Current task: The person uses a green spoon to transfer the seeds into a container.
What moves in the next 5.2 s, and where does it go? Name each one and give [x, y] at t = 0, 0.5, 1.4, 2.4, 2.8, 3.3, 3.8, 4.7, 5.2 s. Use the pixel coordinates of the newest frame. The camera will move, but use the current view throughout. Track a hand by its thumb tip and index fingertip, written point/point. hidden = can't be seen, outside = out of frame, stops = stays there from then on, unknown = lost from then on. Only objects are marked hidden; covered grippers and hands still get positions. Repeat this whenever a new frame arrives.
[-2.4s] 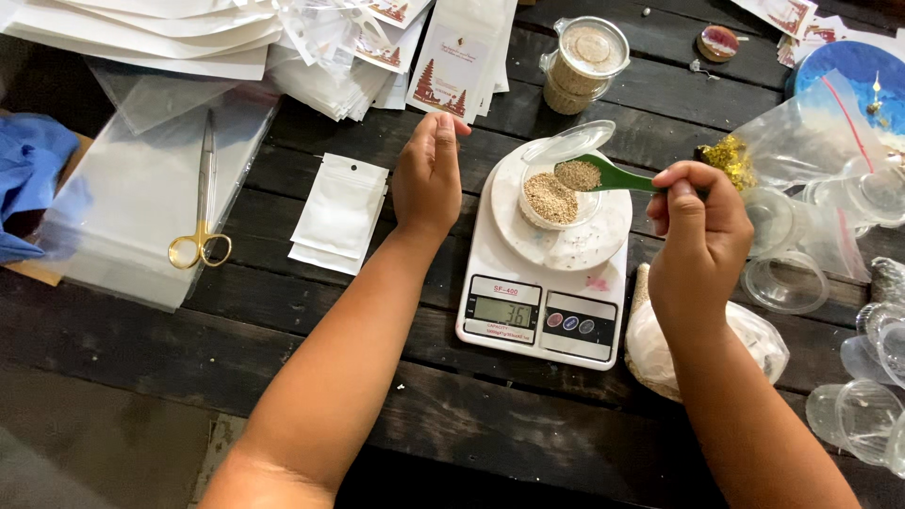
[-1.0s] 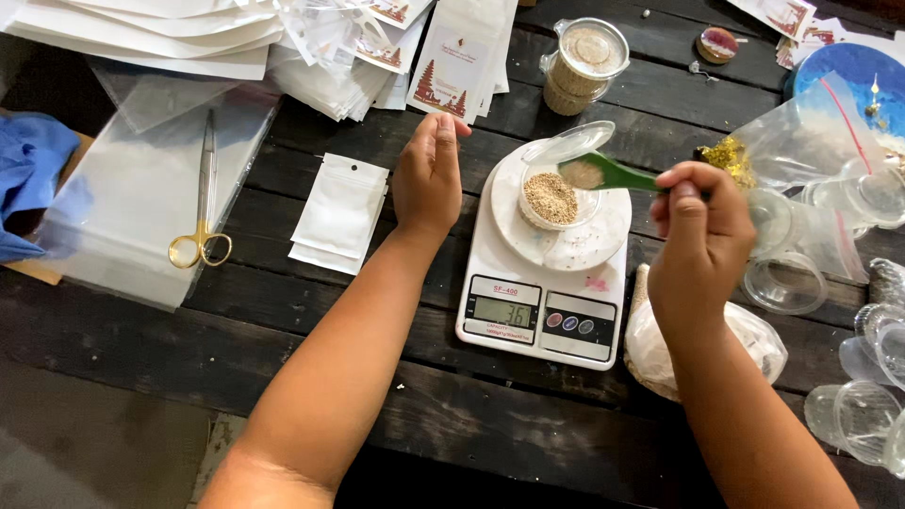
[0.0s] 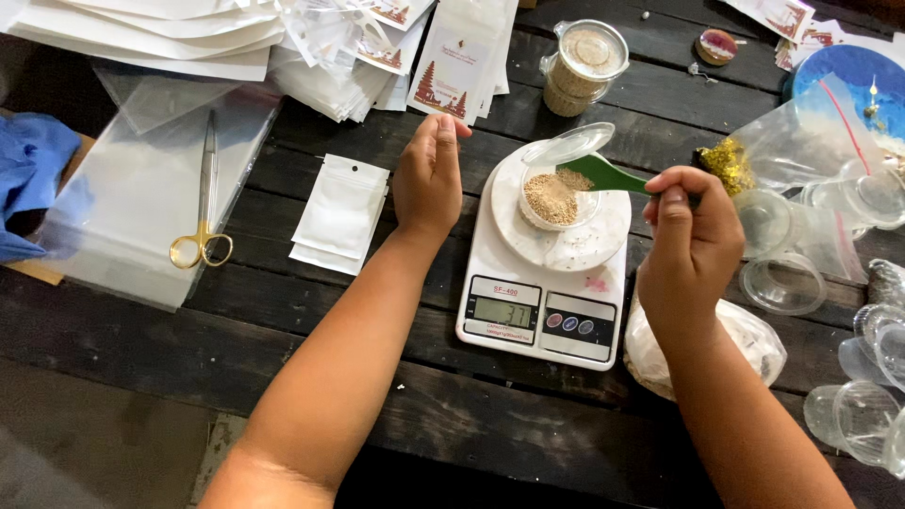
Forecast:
green plastic spoon: [617, 178] [621, 175] [608, 194] [730, 239] [793, 353] [754, 347] [750, 342] [735, 359] [757, 364]
right hand: [678, 191]/[653, 190] [678, 191]/[651, 189] [648, 200]/[619, 205] [787, 250]/[778, 237] [882, 371]/[842, 361] [795, 373]/[773, 353] [800, 339]/[771, 337] [791, 353]/[761, 353] [835, 369]/[807, 369]

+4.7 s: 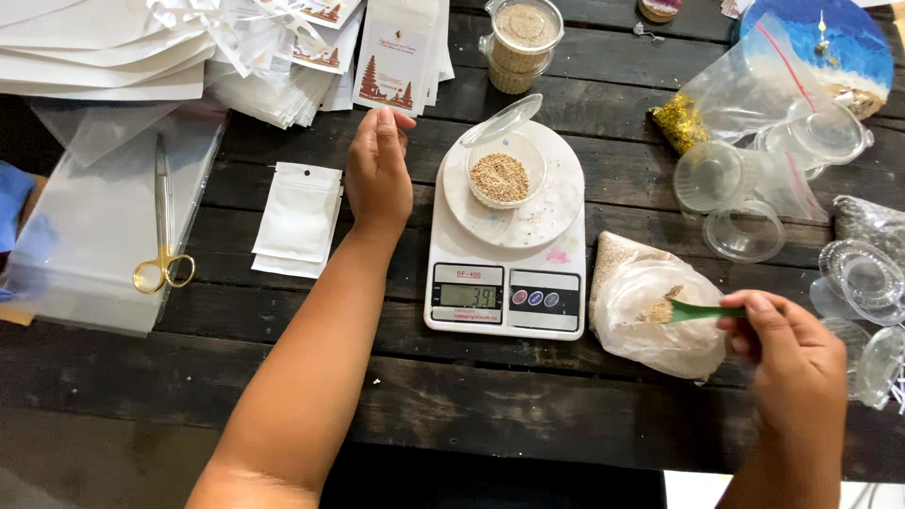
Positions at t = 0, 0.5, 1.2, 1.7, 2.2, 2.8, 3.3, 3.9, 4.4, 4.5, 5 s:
green plastic spoon: [704, 311] [727, 314] [758, 306] [640, 161] [565, 139] [559, 148] [558, 148] [559, 147] [554, 147] [550, 149] [532, 164]
right hand: [755, 298]/[728, 302] [800, 308]/[774, 312] [838, 304]/[817, 307] [715, 139]/[698, 141] [624, 110]/[597, 125] [617, 118]/[593, 136] [621, 119]/[597, 136] [622, 118]/[602, 132] [615, 119]/[593, 136] [600, 124]/[578, 142] [572, 142]/[555, 155]

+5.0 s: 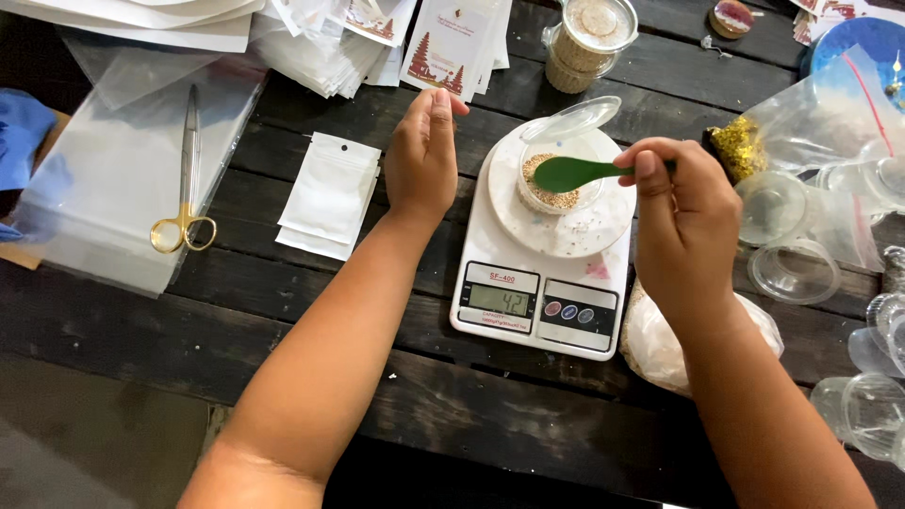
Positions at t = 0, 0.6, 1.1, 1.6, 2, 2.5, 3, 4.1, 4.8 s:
green plastic spoon: [597, 171] [583, 161] [590, 158] [588, 179] [591, 186] [614, 167] [611, 167] [640, 155] [760, 336]
right hand: [648, 153]/[623, 165] [621, 171]/[598, 170] [633, 165]/[611, 168] [627, 178]/[605, 183] [627, 185]/[606, 189] [655, 176]/[630, 178] [653, 173]/[634, 175] [701, 149]/[677, 154] [824, 357]/[795, 347]

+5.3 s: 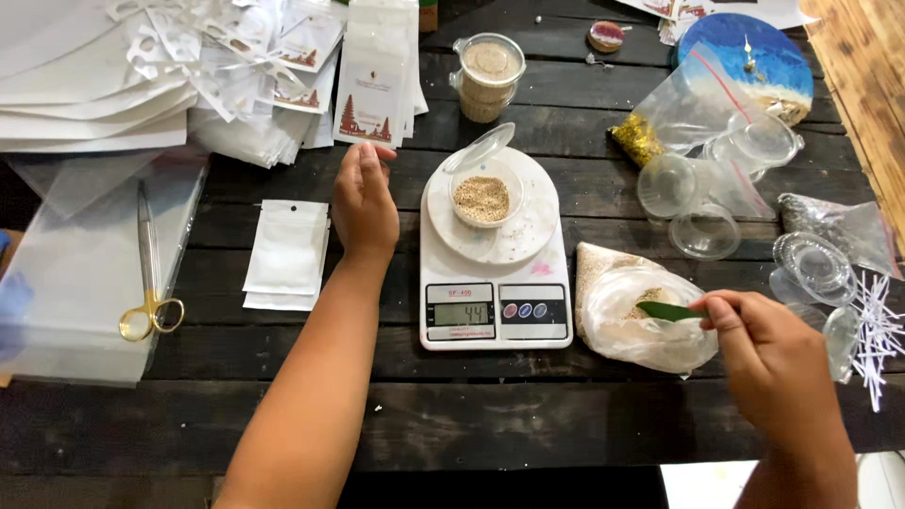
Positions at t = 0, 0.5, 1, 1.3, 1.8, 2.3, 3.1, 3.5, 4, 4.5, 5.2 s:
green plastic spoon: [682, 312] [689, 311] [696, 306] [696, 308] [700, 314] [708, 315] [729, 298] [681, 236] [545, 166] stops
right hand: [718, 305]/[694, 311] [741, 297]/[721, 304] [758, 293]/[734, 300] [757, 298]/[735, 305] [771, 304]/[752, 311] [783, 306]/[765, 312] [798, 292]/[791, 294] [752, 221]/[750, 223] [606, 127]/[584, 147] [594, 129]/[570, 150] [592, 132]/[569, 153]

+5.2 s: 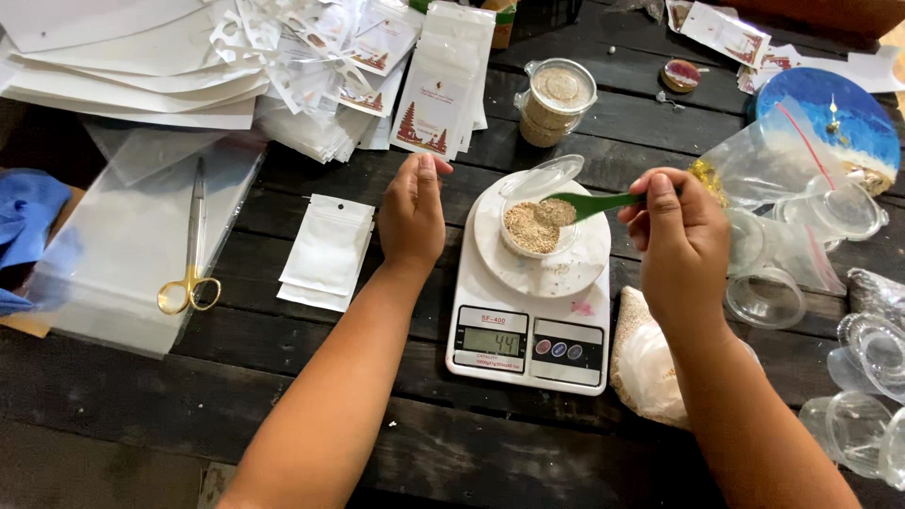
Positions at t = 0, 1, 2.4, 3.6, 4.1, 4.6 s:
green plastic spoon: [598, 204] [608, 196] [602, 197] [604, 195] [576, 212] [572, 210]
right hand: [663, 176]/[634, 193] [677, 173]/[654, 189] [670, 175]/[648, 190] [672, 176]/[648, 190] [624, 198]/[603, 208] [605, 208]/[588, 212]

